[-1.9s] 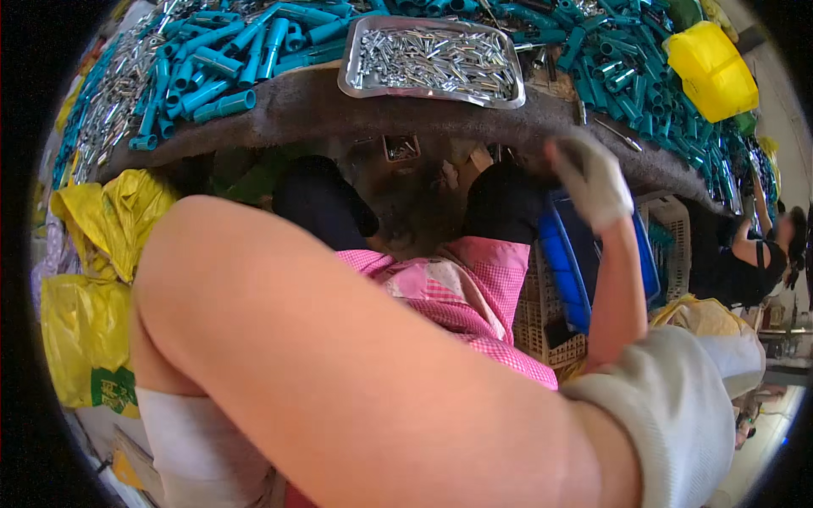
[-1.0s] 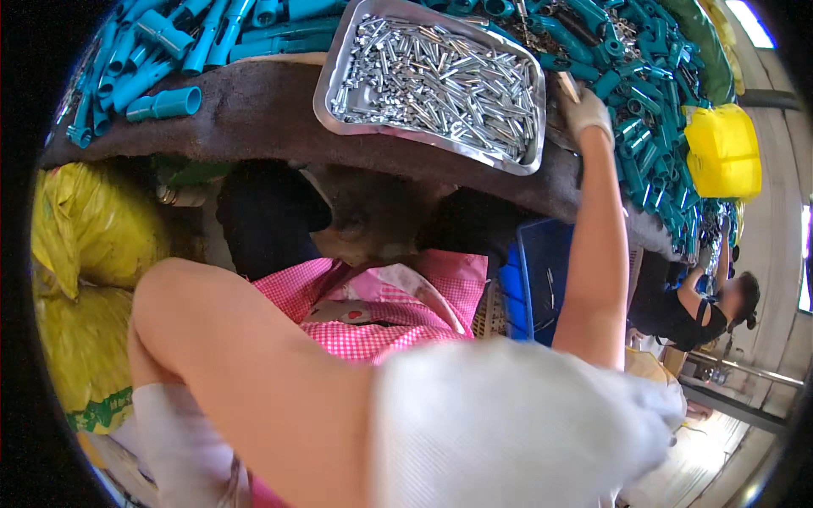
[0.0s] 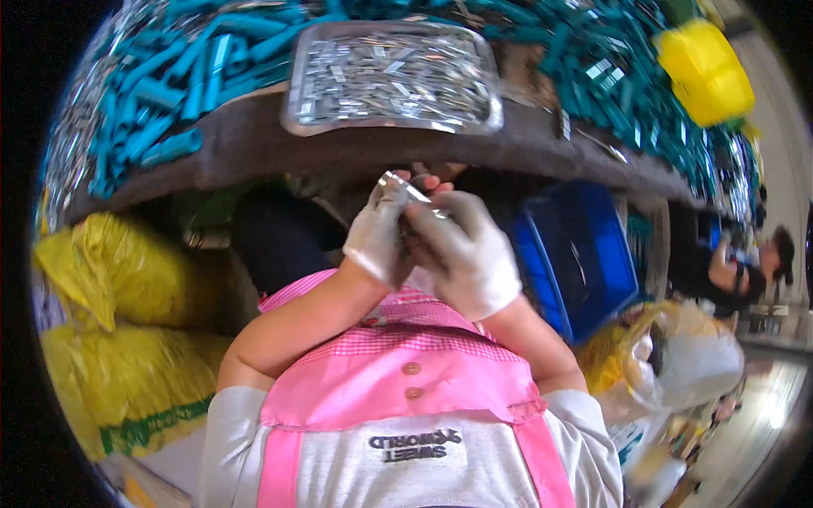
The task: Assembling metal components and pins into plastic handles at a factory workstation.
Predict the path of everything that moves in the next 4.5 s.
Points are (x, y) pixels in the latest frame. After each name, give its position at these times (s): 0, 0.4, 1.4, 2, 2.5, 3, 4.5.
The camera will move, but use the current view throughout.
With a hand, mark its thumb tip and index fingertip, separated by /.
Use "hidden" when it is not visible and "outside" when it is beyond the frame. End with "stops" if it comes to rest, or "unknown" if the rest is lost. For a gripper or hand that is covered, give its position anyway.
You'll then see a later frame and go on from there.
slotted metal tube: (409, 193) (457, 211) (468, 239) (466, 236) (444, 228) (413, 240) (413, 269)
thin metal rod: hidden hidden hidden (592, 271) (512, 204) (492, 220) (449, 251)
left hand: (394, 180)/(407, 177) (453, 203)/(470, 204) (468, 229)/(470, 226) (468, 229)/(467, 223) (438, 222)/(448, 211) (404, 240)/(416, 234) (410, 264)/(430, 253)
right hand: (426, 247)/(415, 213) (519, 204)/(499, 187) (554, 313)/(555, 311) (588, 271)/(585, 269) (534, 240)/(535, 227) (515, 227)/(508, 212) (460, 233)/(457, 243)

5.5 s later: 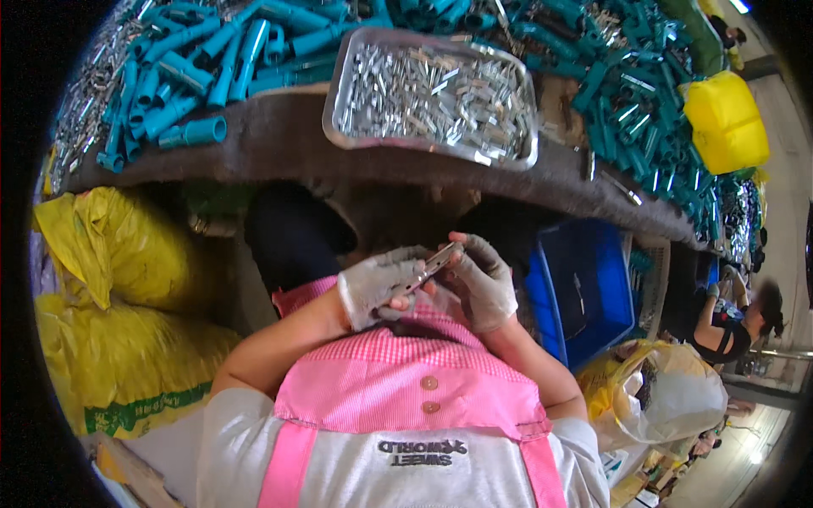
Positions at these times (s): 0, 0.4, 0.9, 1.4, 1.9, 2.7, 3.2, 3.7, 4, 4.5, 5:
slotted metal tube: (428, 269) (360, 235) (329, 217) (374, 208) (421, 234) (423, 218) (423, 233) (386, 270) (368, 290) (359, 295) (421, 254)
teal slotted plastic sleeve: hidden hidden hidden hidden hidden (593, 110) (542, 165) (469, 220) (445, 260) (412, 275) (401, 262)
short metal spring: hidden hidden hidden hidden hidden (460, 182) (473, 197) hidden hidden hidden hidden
left hand: (421, 264)/(434, 261) (351, 236)/(364, 217) (319, 220)/(330, 197) (363, 200)/(381, 188) (404, 242)/(414, 227) (409, 219)/(420, 214) (408, 227)/(423, 223) (399, 249)/(419, 240) (387, 266)/(408, 262) (396, 257)/(410, 264) (393, 252)/(406, 252)
right hand: (457, 256)/(453, 239) (540, 110)/(538, 98) (538, 36)/(548, 25) (513, 126)/(499, 117) (446, 226)/(430, 212) (579, 121)/(601, 119) (542, 163)/(557, 138) (477, 234)/(477, 184) (481, 217)/(466, 227) (450, 233)/(433, 252) (427, 208)/(421, 210)

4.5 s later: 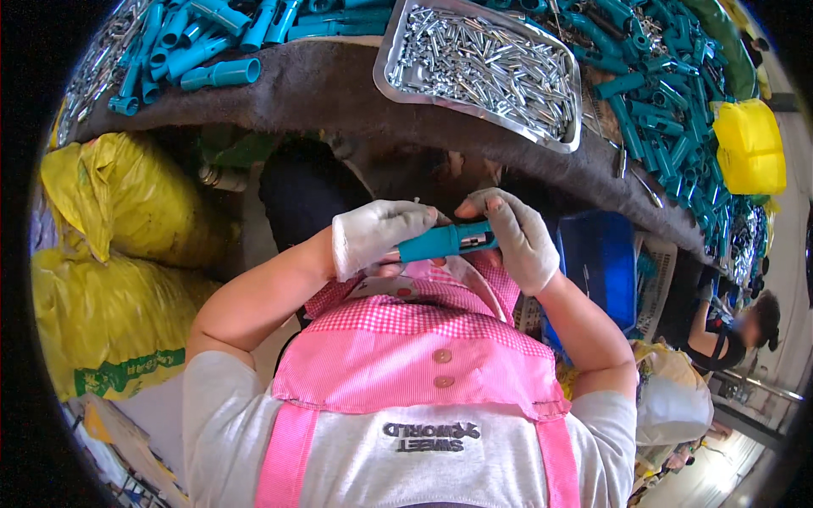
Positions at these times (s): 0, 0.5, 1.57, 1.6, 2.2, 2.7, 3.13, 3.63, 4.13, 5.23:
slotted metal tube: (389, 257) (459, 222) hidden hidden hidden (345, 230) (353, 219) (363, 214) (362, 211) (355, 222)
teal slotted plastic sleeve: (447, 241) (437, 227) (450, 150) (448, 150) (401, 167) (350, 136) (355, 130) (362, 123) (370, 115) (352, 135)
left hand: (433, 221)/(442, 231) (432, 215)/(441, 218) (430, 171)/(435, 157) (428, 171)/(433, 154) (405, 212)/(391, 160) (336, 134)/(358, 142) (346, 129)/(359, 137) (353, 120)/(368, 128) (356, 111)/(380, 120) (345, 130)/(361, 143)
right hand: (494, 203)/(470, 221) (474, 175)/(464, 177) (458, 185)/(460, 174) (455, 182)/(460, 171) (414, 187)/(412, 168) (438, 51)/(442, 39) (448, 59)/(446, 48) (435, 97)/(436, 86) (401, 130)/(398, 120) (436, 69)/(435, 56)

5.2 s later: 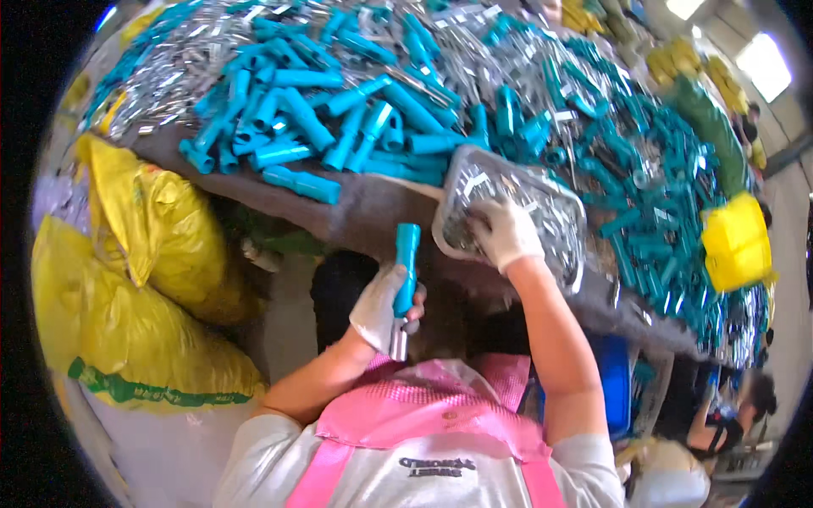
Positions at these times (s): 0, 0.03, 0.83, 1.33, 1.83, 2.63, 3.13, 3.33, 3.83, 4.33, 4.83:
slotted metal tube: (399, 339) (400, 340) (391, 346) (383, 357) (373, 376) (380, 326) (400, 299) (361, 272) (355, 246) (349, 221) (345, 197)
teal slotted plastic sleeve: (405, 269) (406, 270) (424, 271) (427, 289) (423, 312) (365, 262) (361, 239) (357, 190) (387, 145) (388, 161) (364, 136)
black rubber grip: hidden hidden hidden hidden hidden hidden hidden hidden hidden (367, 3) (446, 62)
left hand: (401, 264)/(410, 276) (401, 266)/(411, 275) (407, 260)/(444, 276) (414, 280)/(445, 306) (414, 306)/(452, 317) (332, 272)/(379, 252) (342, 241)/(373, 225) (342, 186)/(376, 187) (383, 165)/(376, 150) (372, 189)/(376, 158) (359, 149)/(370, 142)
right hand: (475, 221)/(475, 208) (475, 222)/(475, 210) (445, 282)/(452, 274) (447, 307)/(421, 286) (440, 330)/(413, 307) (378, 336)/(386, 323) (398, 310)/(405, 289) (397, 276)/(399, 267) (385, 0)/outside (372, 1)/(359, 3) (445, 41)/(445, 48)

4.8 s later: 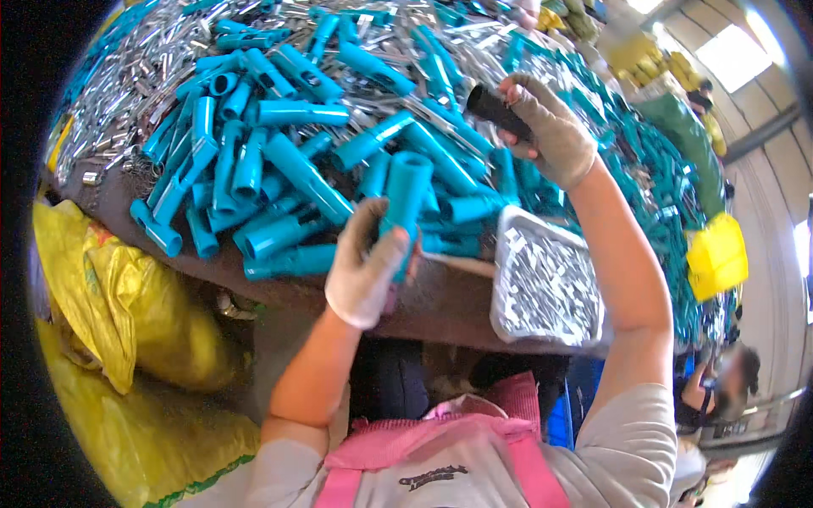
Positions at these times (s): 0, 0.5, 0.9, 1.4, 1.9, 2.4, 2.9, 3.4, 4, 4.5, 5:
teal slotted plastic sleeve: (403, 213) (511, 346) (546, 366) (528, 353) (546, 366) (527, 367) (514, 358) (475, 446) (470, 455) (464, 429) (477, 431)
black rubber grip: (500, 113) (570, 344) (545, 367) (526, 356) (547, 365) (522, 370) (510, 360) (497, 439) (490, 450) (480, 417) (495, 419)
teal pistol-shaped handle: hidden (636, 266) (636, 266) (636, 266) (636, 266) (595, 202) (631, 305) (553, 427) (540, 436) (545, 399) (559, 400)
left hand: (407, 238)/(404, 216) (504, 364)/(506, 334) (530, 380)/(538, 345) (536, 374)/(527, 347) (537, 380)/(550, 345) (529, 384)/(530, 355) (505, 377)/(506, 350) (487, 461)/(488, 436) (476, 467)/(479, 449) (484, 429)/(488, 404) (489, 433)/(494, 407)
right hand: (511, 90)/(493, 91) (567, 352)/(569, 326) (592, 339)/(575, 321) (624, 279)/(626, 270) (588, 366)/(585, 357) (600, 210)/(601, 196) (625, 309)/(624, 283) (560, 438)/(555, 421) (544, 438)/(537, 433) (607, 390)/(596, 369) (625, 375)/(615, 353)

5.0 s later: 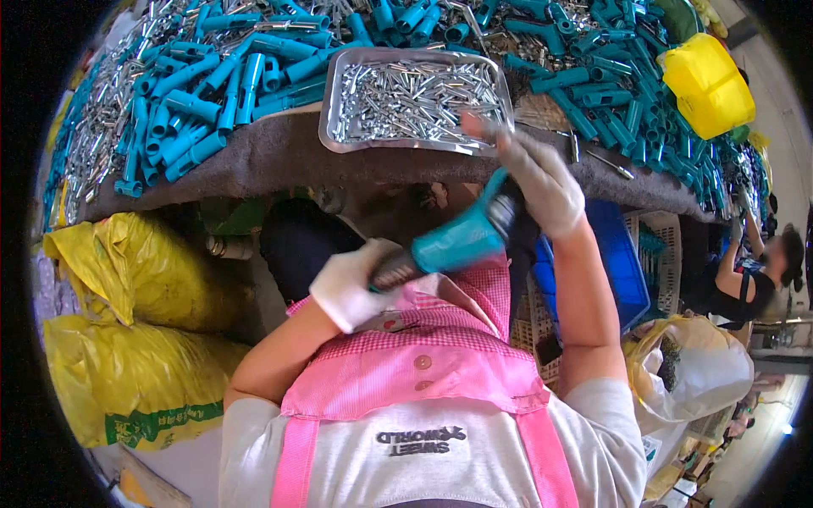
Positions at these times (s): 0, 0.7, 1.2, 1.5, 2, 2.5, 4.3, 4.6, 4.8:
slotted metal tube: hidden hidden (284, 85) (267, 96) (358, 138) (423, 189) (379, 237) (373, 245) (385, 252)
teal slotted plastic sleeve: (375, 284) (360, 268) (338, 131) (295, 121) (356, 180) (398, 214) (347, 249) (342, 257) (353, 262)
black rubber grip: (398, 269) (390, 260) (393, 179) (352, 178) (355, 215) hidden hidden hidden hidden
teal pistol-shaped handle: (467, 234) (458, 248) (441, 222) (403, 208) (352, 233) (312, 237) (217, 261) (220, 270) (222, 268)
threaded metal nozzle: hidden hidden hidden hidden hidden (453, 164) (412, 228) (402, 238) (418, 245)
left hand: (392, 288)/(392, 254) (384, 277)/(389, 243) (314, 147)/(287, 97) (310, 103)/(314, 112) (348, 161)/(370, 148) (406, 211)/(418, 202) (358, 254)/(354, 232) (360, 266)/(356, 244) (363, 271)/(358, 249)
right hand: (498, 153)/(473, 128) (466, 264)/(451, 220) (424, 244)/(423, 186) (395, 246)/(386, 189) (544, 65)/(548, 58) (473, 170)/(454, 149) (414, 225)/(399, 210) (412, 244)/(393, 224) (420, 234)/(405, 219)

